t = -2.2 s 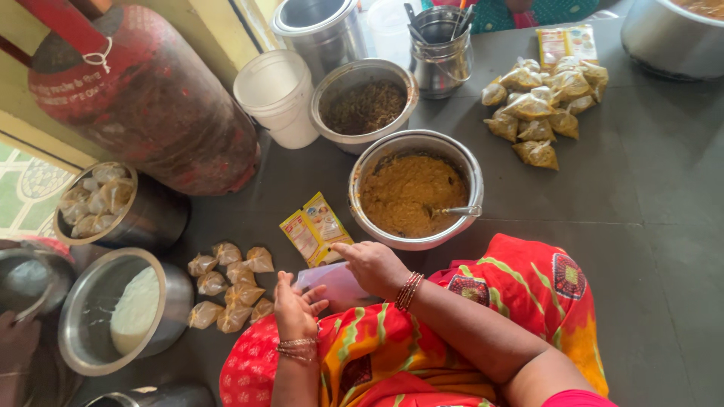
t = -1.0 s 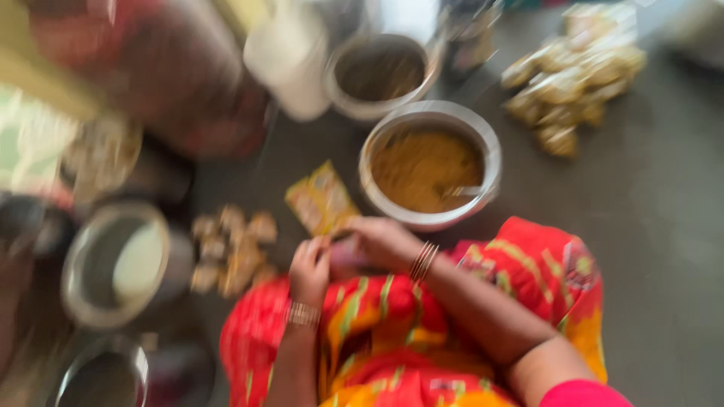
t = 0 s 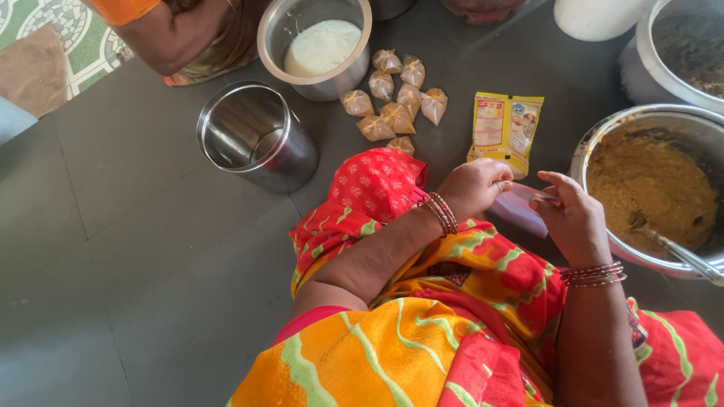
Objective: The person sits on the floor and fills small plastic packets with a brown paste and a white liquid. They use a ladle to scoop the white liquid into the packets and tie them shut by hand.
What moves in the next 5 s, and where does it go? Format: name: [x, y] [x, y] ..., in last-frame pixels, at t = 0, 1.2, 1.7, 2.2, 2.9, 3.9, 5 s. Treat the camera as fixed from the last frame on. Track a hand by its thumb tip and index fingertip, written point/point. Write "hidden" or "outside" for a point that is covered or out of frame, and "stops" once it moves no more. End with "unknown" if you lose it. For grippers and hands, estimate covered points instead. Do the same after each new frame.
right hand: [534, 202]/[542, 175] [534, 199]/[537, 185] [542, 192]/[542, 189] [540, 196]/[543, 193] [540, 194]/[544, 193] [534, 200]/[539, 192] [542, 198]/[548, 183]

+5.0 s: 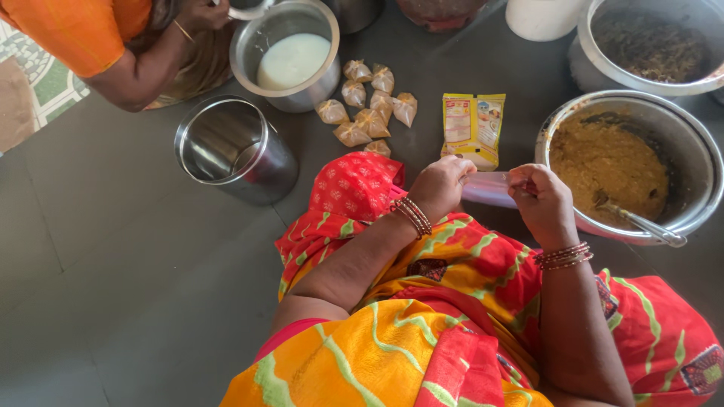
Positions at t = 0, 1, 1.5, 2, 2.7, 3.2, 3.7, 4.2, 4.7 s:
small clear plastic bag: [488, 185] [501, 189] [489, 187] [477, 189] [479, 192] [460, 168] [495, 249] [478, 284] [461, 283]
left hand: [473, 175]/[473, 171] [478, 182]/[476, 172] [469, 170]/[470, 166] [458, 171]/[458, 164] [453, 166]/[452, 168] [419, 148]/[419, 153] [465, 226]/[465, 226] [464, 253]/[463, 252] [449, 251]/[450, 250]
right hand: [512, 188]/[516, 174] [518, 181]/[520, 167] [517, 184]/[521, 178] [503, 191]/[512, 180] [510, 185]/[510, 178] [496, 192]/[506, 159] outside outside outside

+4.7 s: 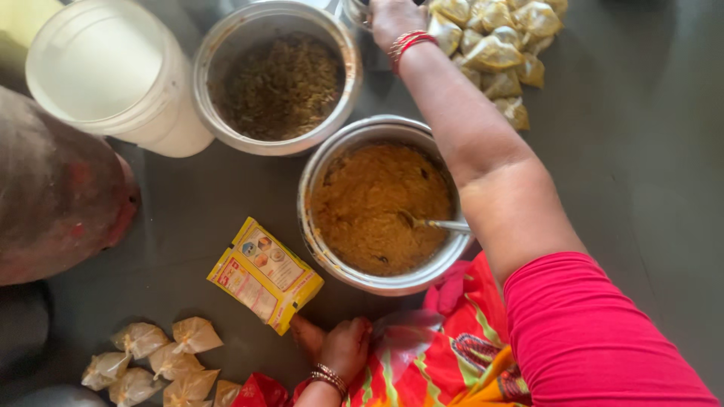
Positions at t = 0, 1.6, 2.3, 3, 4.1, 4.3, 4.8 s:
small clear plastic bag: [402, 339] hidden [381, 303] [393, 281] [386, 273] [392, 270] [337, 304]
steel ladle with orange handle: hidden hidden [425, 15] [380, 60] outside stops
steel utensil canister with wire handle: [368, 16] [400, 42] [385, 30] [385, 30] [385, 30] [385, 30] hidden
left hand: [365, 331]/[365, 328] [351, 295]/[350, 293] [347, 301]/[347, 297] [363, 286]/[362, 282] [359, 278]/[362, 272] [357, 271]/[360, 268] [312, 312]/[311, 309]
right hand: [369, 9]/[368, 13] [460, 50]/[462, 49] [468, 69]/[463, 76] [424, 67]/[415, 50] [198, 403]/[166, 399] [312, 331]/[297, 327] [381, 267]/[369, 246]

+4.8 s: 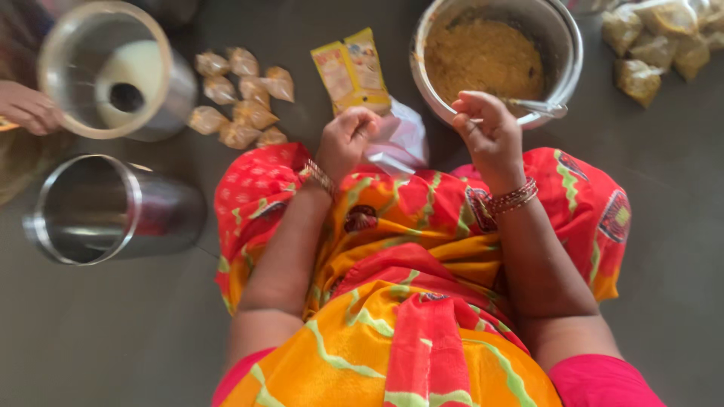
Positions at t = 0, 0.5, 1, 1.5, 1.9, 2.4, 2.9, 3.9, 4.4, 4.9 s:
small clear plastic bag: [396, 138] [365, 121] [360, 142] [388, 142] [393, 134] [393, 130] [385, 118] [379, 126] [384, 131] [382, 132]
left hand: [374, 129]/[375, 127] [308, 145]/[310, 139] [300, 140]/[301, 134] [402, 170]/[391, 168] [414, 164]/[398, 150] [398, 152]/[398, 147] [378, 139]/[384, 129] [368, 129]/[363, 123] stops
right hand: [458, 120]/[461, 97] [418, 154]/[402, 108] [401, 156]/[410, 111] [419, 140]/[421, 115] [413, 142]/[411, 121] [412, 147]/[411, 123] [405, 136]/[405, 115] [396, 131]/[399, 120] stops

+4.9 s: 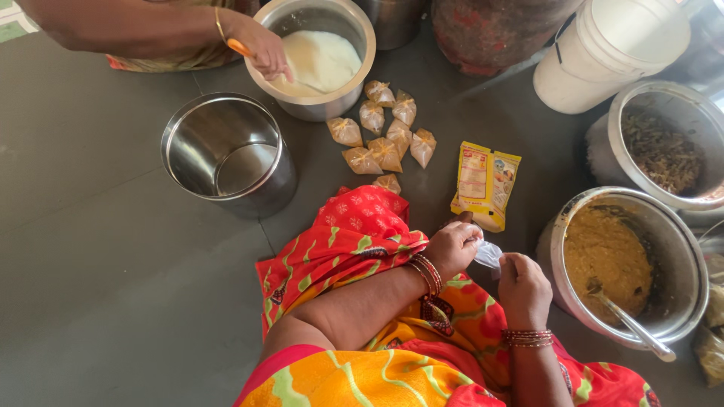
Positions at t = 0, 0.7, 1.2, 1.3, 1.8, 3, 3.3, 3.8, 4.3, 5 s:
left hand: [477, 241]/[478, 236] [480, 245]/[479, 236] [475, 238]/[474, 232] [472, 237]/[472, 230] [476, 250]/[481, 250] [478, 245]/[488, 238] [475, 247]/[485, 242] [476, 247]/[485, 240] [478, 249]/[489, 236] [470, 230]/[467, 222]

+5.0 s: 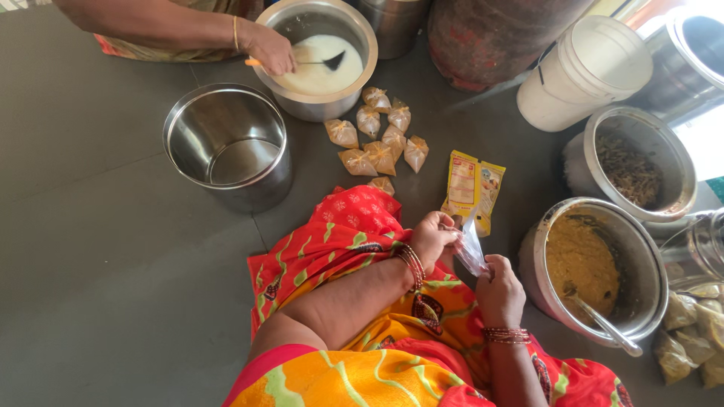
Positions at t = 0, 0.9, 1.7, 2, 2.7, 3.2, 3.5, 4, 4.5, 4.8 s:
small clear plastic bag: [471, 248] [480, 261] [479, 260] [482, 262] [479, 259] [489, 259] [485, 258] [507, 261] [482, 215] [458, 172]
left hand: [458, 235]/[455, 228] [468, 248]/[468, 240] [463, 243]/[470, 245] [468, 256]/[478, 251] [462, 258]/[478, 241] [470, 254]/[481, 247] [473, 256]/[486, 245] [497, 245]/[500, 241] [289, 95]/[287, 87] [256, 96]/[254, 82]
right hand: [488, 271]/[490, 259] [510, 271]/[510, 260] [512, 271]/[509, 260] [506, 271]/[508, 262] [497, 270]/[498, 265] [504, 270]/[501, 259] [498, 270]/[500, 253] [481, 192]/[474, 183] [374, 102]/[367, 99] [384, 152]/[383, 147]

